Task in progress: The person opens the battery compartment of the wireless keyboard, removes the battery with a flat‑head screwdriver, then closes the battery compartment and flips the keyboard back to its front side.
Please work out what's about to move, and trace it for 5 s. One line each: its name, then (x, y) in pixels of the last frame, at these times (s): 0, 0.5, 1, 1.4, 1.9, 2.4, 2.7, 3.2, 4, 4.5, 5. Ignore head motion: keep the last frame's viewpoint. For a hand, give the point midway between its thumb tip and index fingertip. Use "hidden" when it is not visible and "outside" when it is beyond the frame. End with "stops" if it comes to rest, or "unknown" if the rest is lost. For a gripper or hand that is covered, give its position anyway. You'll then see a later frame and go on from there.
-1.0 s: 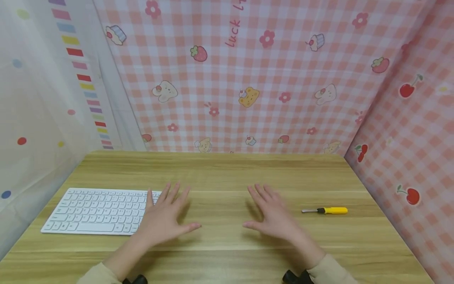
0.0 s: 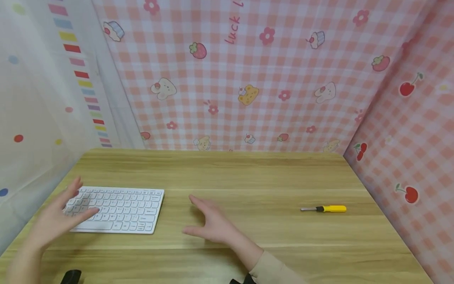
white wireless keyboard: (106, 210) (106, 210) (105, 209) (107, 210) (115, 207) (126, 203) (137, 197) (169, 196) (213, 201) (221, 206) (221, 206)
left hand: (94, 189) (69, 200) (68, 210) (69, 212) (76, 211) (85, 206) (94, 201) (124, 200) (167, 203) (174, 207) (176, 208)
right hand: (188, 208) (165, 213) (160, 210) (161, 211) (167, 206) (179, 201) (191, 196) (220, 193) (259, 201) (265, 205) (265, 206)

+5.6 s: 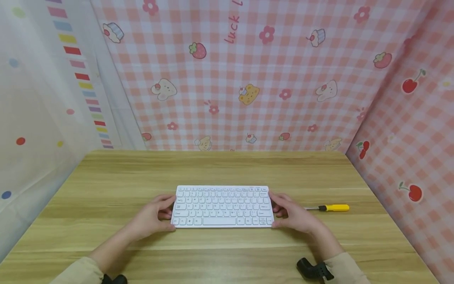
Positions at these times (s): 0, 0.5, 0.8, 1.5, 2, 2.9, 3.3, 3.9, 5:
white wireless keyboard: (222, 207) (221, 206) (220, 206) (220, 206) (220, 206) (220, 206) (221, 200) (230, 181) (241, 167)
left hand: (177, 208) (177, 195) (186, 186) (244, 196) (261, 201) (266, 207) (267, 195) (261, 164) (228, 139)
right hand: (267, 205) (265, 204) (264, 204) (265, 205) (266, 201) (284, 184) (284, 179) (267, 182) (260, 185)

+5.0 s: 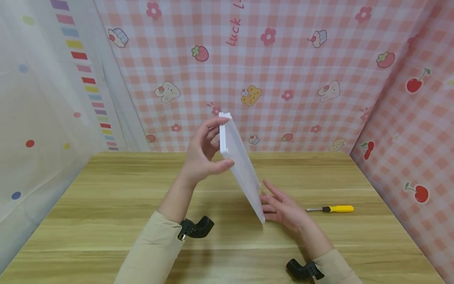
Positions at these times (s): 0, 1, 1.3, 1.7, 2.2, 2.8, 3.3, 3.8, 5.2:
white wireless keyboard: (243, 167) (236, 177) (237, 185) (234, 194) (229, 201) (227, 204) (226, 205) stops
small white battery cover: hidden (268, 174) (269, 173) (268, 179) (262, 183) (259, 186) (257, 187) (256, 187) (256, 190)
left hand: (230, 140) (198, 162) (195, 173) (192, 186) (188, 195) (186, 198) stops
right hand: (262, 186) (274, 182) (275, 182) (274, 187) (269, 191) (266, 193) stops

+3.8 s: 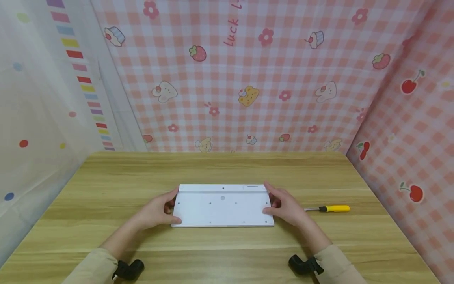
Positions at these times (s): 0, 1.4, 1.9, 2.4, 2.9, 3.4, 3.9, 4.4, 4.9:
small white battery cover: (253, 187) (253, 190) (252, 190) (252, 190) (251, 190) (251, 190) (251, 190) (252, 189) (289, 183)
left hand: (182, 200) (182, 202) (194, 188) (215, 185) (227, 185) (230, 189) stops
right hand: (261, 193) (263, 196) (260, 190) (252, 188) (251, 188) (250, 188) (250, 187) (254, 185) (285, 179)

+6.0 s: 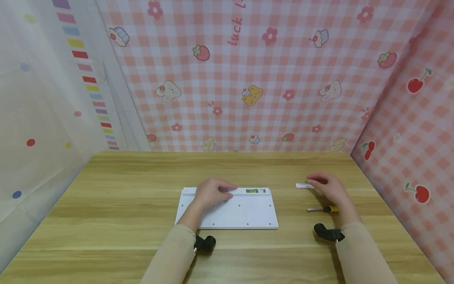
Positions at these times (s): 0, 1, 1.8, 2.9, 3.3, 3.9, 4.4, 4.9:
yellow-handled flat-head screwdriver: (331, 209) (331, 209) (330, 209) (296, 183) (283, 185) (279, 184) (275, 179) (267, 176)
right hand: (303, 177) (327, 201) (332, 205) (301, 182) (290, 181) (286, 177) (280, 169) (265, 164)

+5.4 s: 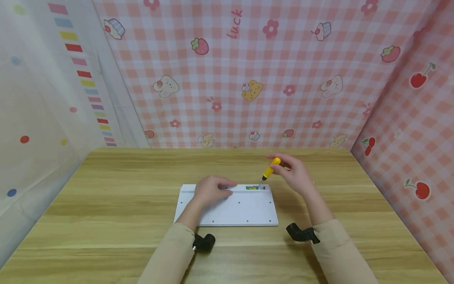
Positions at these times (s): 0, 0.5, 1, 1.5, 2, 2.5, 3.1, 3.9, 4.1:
yellow-handled flat-head screwdriver: (268, 173) (273, 177) (277, 180) (278, 181) (279, 181) (279, 181) (279, 181) (283, 172) (288, 174)
right hand: (266, 160) (276, 165) (285, 170) (286, 171) (287, 171) (288, 171) (288, 171) (294, 165) (298, 168)

